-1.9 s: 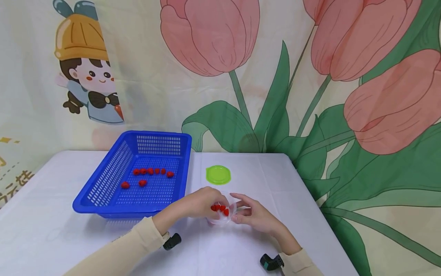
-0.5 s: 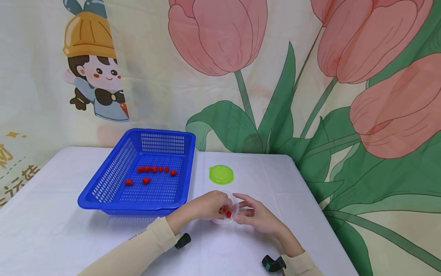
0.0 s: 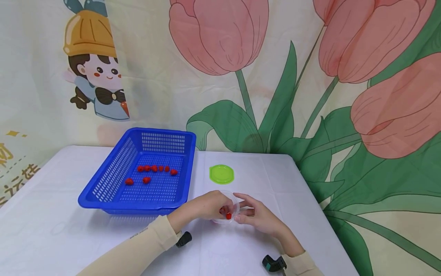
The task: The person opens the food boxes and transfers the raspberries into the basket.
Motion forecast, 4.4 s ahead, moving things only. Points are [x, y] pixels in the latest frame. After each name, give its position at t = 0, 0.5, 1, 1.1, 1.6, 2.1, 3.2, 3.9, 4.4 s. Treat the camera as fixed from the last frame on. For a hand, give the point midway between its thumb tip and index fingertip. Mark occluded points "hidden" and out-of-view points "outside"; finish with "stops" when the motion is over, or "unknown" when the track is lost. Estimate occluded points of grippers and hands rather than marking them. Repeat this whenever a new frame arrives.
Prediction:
red raspberry: hidden hidden hidden hidden [225, 213] [213, 191] [171, 163] [160, 174] [156, 179]
left hand: [217, 214] [217, 216] [218, 215] [218, 215] [216, 212] [203, 192] [163, 163] [154, 174] [148, 179]

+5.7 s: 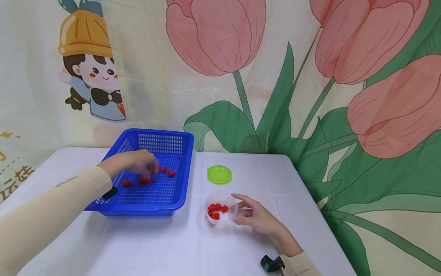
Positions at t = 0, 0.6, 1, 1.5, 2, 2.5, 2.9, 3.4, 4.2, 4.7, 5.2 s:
left hand: [145, 175] [164, 172] [178, 177] [198, 192] [210, 203] [214, 206] [214, 209] [215, 211] [214, 213] stops

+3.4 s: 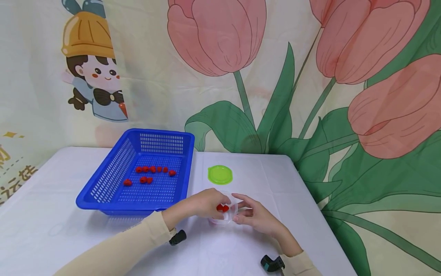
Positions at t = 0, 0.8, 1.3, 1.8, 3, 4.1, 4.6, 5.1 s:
red raspberry: [225, 209] [226, 212] [225, 216] [225, 217] [202, 172] [166, 159] [162, 170] [161, 174]
left hand: [215, 210] [215, 212] [216, 214] [215, 215] [191, 173] [157, 159] [153, 169] [153, 173]

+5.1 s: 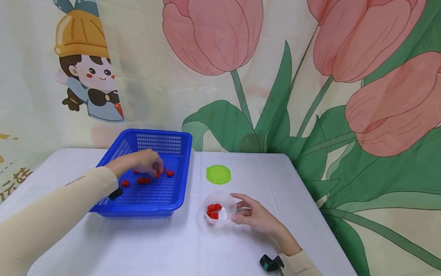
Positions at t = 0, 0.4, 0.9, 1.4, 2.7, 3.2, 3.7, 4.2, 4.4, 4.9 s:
red raspberry: [158, 175] [155, 179] [153, 181] stops
left hand: [150, 174] [147, 179] [145, 179] [144, 179] [185, 179] [201, 193] [206, 201] [208, 204] [208, 206] [209, 209]

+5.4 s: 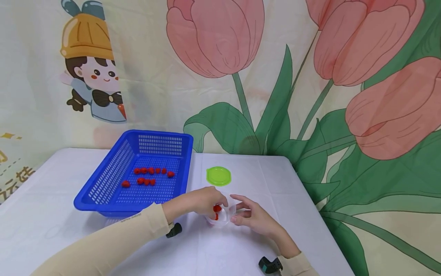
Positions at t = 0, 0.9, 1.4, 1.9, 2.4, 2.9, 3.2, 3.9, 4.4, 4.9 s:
red raspberry: [218, 209] [218, 210] [219, 211] [220, 211] [222, 212] [219, 206] [216, 198] [185, 162] [170, 160] [167, 168]
left hand: [210, 211] [208, 213] [209, 214] [211, 212] [213, 214] [211, 207] [207, 200] [178, 165] [164, 162] [160, 170]

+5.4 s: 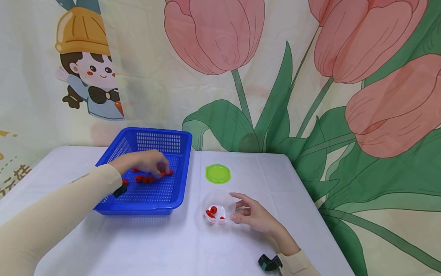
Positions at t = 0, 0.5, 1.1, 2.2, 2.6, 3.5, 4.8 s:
left hand: [156, 175] [152, 180] [152, 179] [168, 166] [184, 177] [208, 207] [208, 213]

